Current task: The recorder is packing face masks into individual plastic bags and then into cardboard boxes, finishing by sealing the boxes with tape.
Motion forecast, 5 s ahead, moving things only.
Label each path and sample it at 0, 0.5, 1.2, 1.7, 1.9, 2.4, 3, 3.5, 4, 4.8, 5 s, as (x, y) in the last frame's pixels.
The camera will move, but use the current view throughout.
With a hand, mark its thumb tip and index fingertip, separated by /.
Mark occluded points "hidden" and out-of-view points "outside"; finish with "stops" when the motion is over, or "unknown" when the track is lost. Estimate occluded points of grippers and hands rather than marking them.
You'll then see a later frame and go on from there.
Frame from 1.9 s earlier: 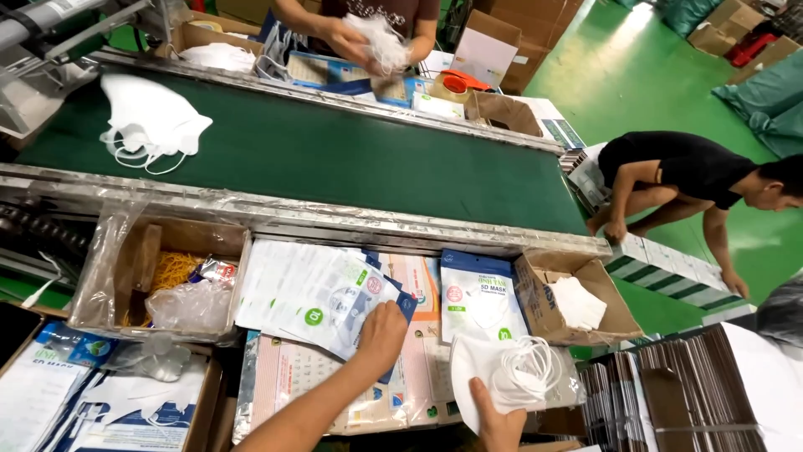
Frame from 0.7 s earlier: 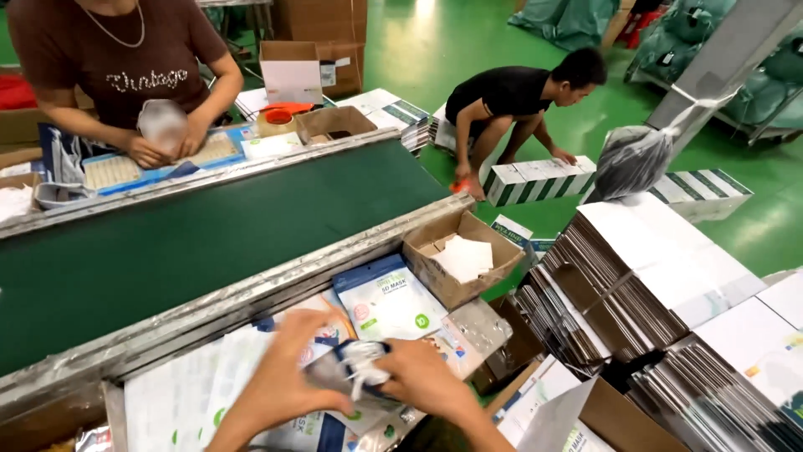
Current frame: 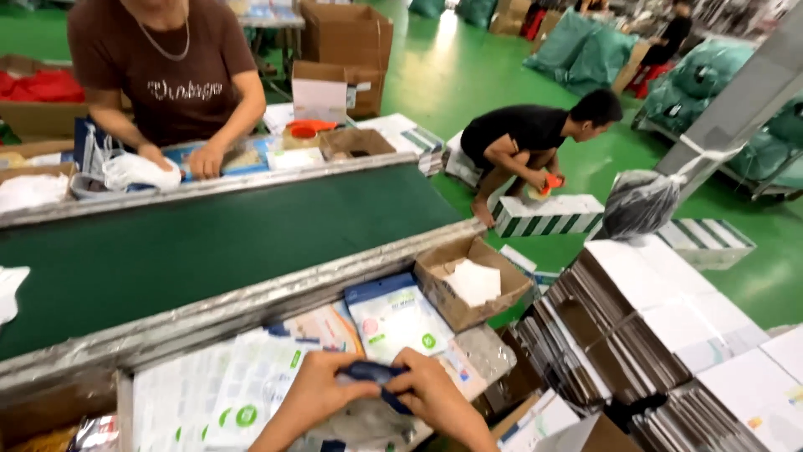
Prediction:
white and blue mask bag: (358, 404) (379, 402) (399, 322) (399, 304) stops
stack of empty mask bags: (213, 395) (213, 395) (258, 394) (244, 367) (236, 384) (244, 349) (235, 372) stops
stack of white masks: (11, 291) (11, 291) (11, 291) (11, 291) (11, 291) (116, 229) (277, 296) (441, 336) (352, 349) (370, 360) (380, 344)
single white mask: hidden hidden hidden hidden hidden hidden hidden hidden hidden (479, 231) (481, 269)
left hand: (371, 387)/(373, 367) (376, 381)/(372, 374) (369, 409)/(349, 370) (307, 340)/(283, 320) (270, 330)/(253, 312) (199, 237)/(135, 200) (303, 297)/(303, 275) (367, 384)/(354, 347) (337, 395)/(327, 368) (352, 391)/(344, 363) (349, 382)/(359, 358)
right hand: (398, 401)/(388, 390) (398, 379)/(407, 371) (408, 320)/(417, 281) (309, 410)/(319, 361) (307, 408)/(308, 364) (332, 376)/(335, 343) (352, 267)/(353, 224) (452, 339)/(467, 321) (425, 336)/(446, 309) (490, 233)/(494, 228) (415, 351)/(417, 308)

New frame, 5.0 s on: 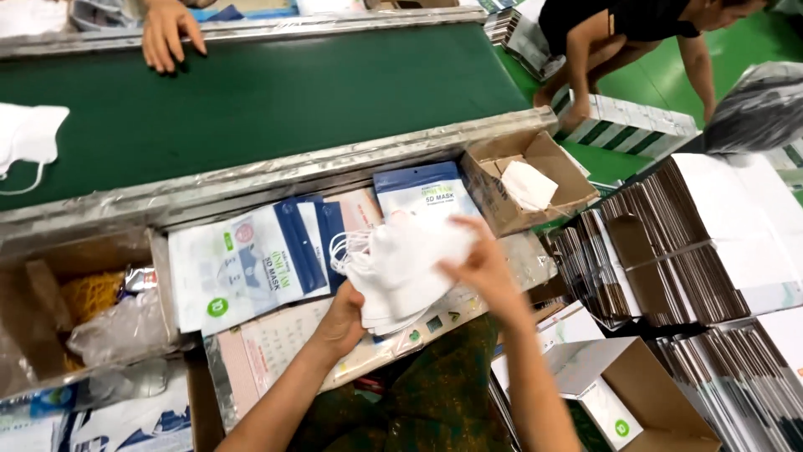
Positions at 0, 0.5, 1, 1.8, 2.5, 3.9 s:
stack of white masks: (401, 267) (395, 306) (394, 326) (397, 288) (399, 276) hidden
white and blue mask bag: (243, 266) (243, 266) (243, 266) (234, 268) (305, 256) (404, 305)
left hand: (365, 288)/(379, 263) (403, 329)/(385, 275) (409, 338)/(399, 268) (305, 229)/(282, 219) (341, 271)/(342, 252) (411, 304)/(414, 282)
right hand: (439, 268)/(449, 223) (406, 323)/(407, 289) (412, 321)/(422, 278) (399, 289)/(415, 267) (368, 281)/(381, 248) (429, 319)/(422, 310)

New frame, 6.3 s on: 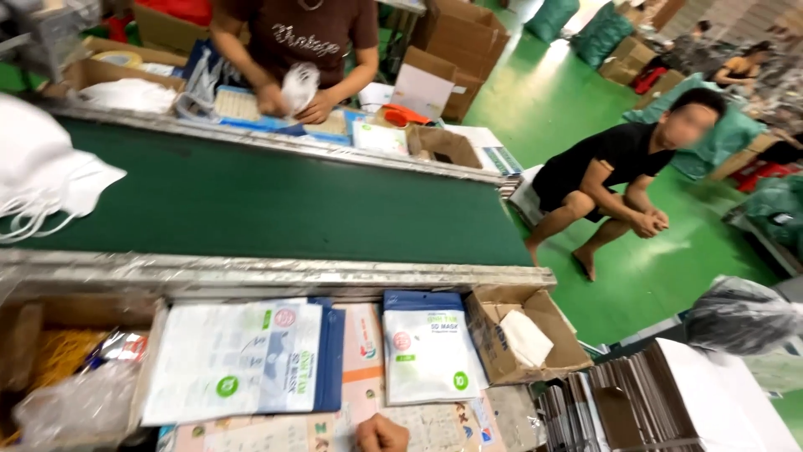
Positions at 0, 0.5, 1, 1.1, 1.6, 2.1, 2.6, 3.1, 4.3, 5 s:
stack of white masks: (53, 178) (53, 178) (53, 178) (53, 178) (163, 181) (416, 434) (511, 438) (443, 439) outside (424, 449)

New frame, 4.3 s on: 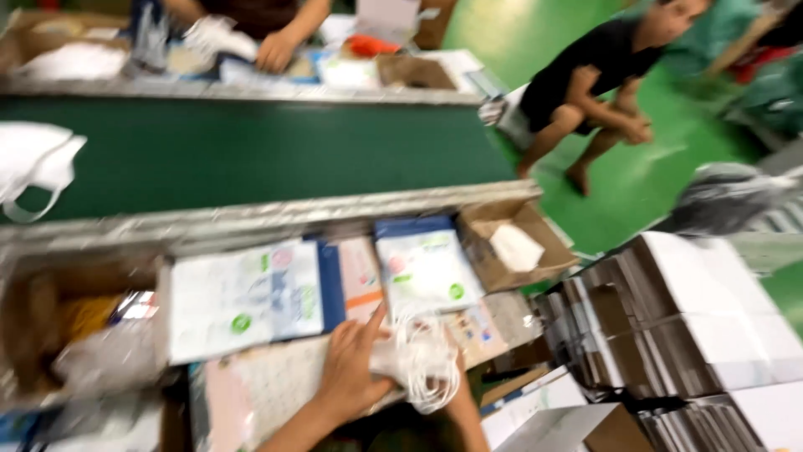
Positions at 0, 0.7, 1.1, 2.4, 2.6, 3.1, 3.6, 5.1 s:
stack of white masks: (420, 358) (408, 335) (422, 326) (422, 318) (445, 344) hidden hidden hidden
white and blue mask bag: (251, 299) (251, 299) (314, 311) (377, 327) (388, 340) (396, 344) (440, 309) (439, 257)
stack of white masks: (38, 163) (38, 163) (38, 163) (38, 163) (38, 163) (38, 163) (38, 163) (393, 284)
left hand: (400, 372)/(386, 307) (382, 285)/(367, 270) (372, 318)/(364, 302) (402, 309)/(404, 280) (407, 340)/(408, 301) (415, 340)/(418, 322) (439, 315)/(426, 309) (404, 295)/(390, 237)
right hand: (396, 380)/(403, 345) (419, 344)/(425, 329) (429, 341)/(453, 314) (413, 323)/(403, 310) (415, 354)/(415, 339) (432, 356)/(425, 344) (465, 307)/(466, 299) (429, 291)/(434, 253)

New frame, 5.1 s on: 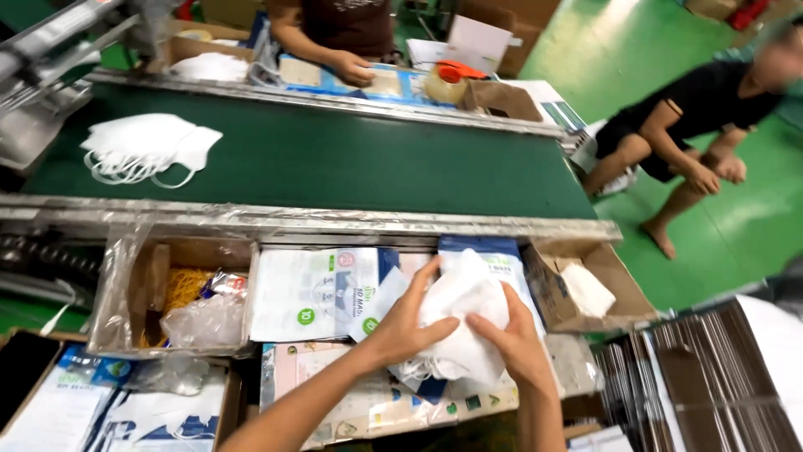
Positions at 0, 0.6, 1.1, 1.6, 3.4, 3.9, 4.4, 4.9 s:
stack of white masks: (459, 320) (449, 339) (414, 370) (424, 378) hidden hidden hidden hidden
white and blue mask bag: (383, 314) (383, 314) (383, 314) (383, 314) (381, 321) (373, 327) (433, 355) (465, 385)
left hand: (451, 324)/(442, 264) (431, 416)/(436, 385) unknown
right hand: (474, 322)/(481, 284) (475, 366)/(497, 343) (421, 397)/(431, 373) unknown

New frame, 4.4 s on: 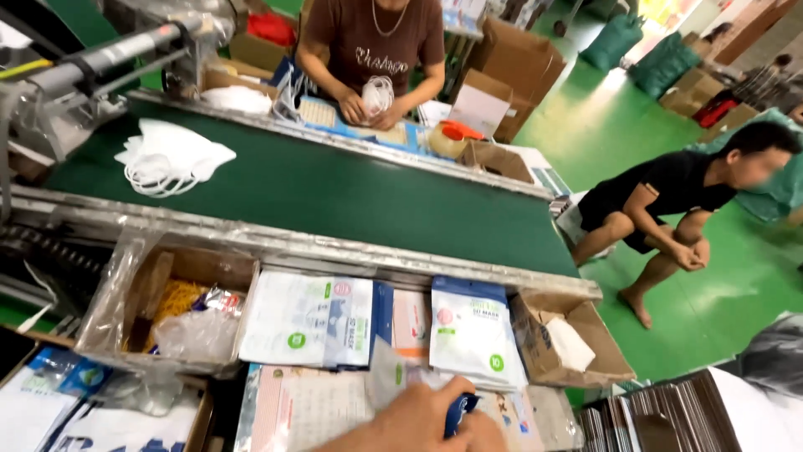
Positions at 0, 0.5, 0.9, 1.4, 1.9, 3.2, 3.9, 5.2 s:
white and blue mask bag: (420, 389) (451, 418) (464, 441) (472, 410) (475, 321) hidden hidden hidden
bunch of filled mask bags: hidden hidden hidden hidden (464, 337) outside outside hidden
left hand: (464, 435)/(465, 392) (455, 444)/(453, 410) outside/(463, 432) (445, 345)/(441, 351) (458, 326)/(447, 314) outside/(618, 444) outside outside
right hand: (457, 441)/(456, 431) (457, 450)/(454, 440) outside/(493, 431) (503, 422)/(555, 384) (478, 334)/(518, 324) outside outside outside

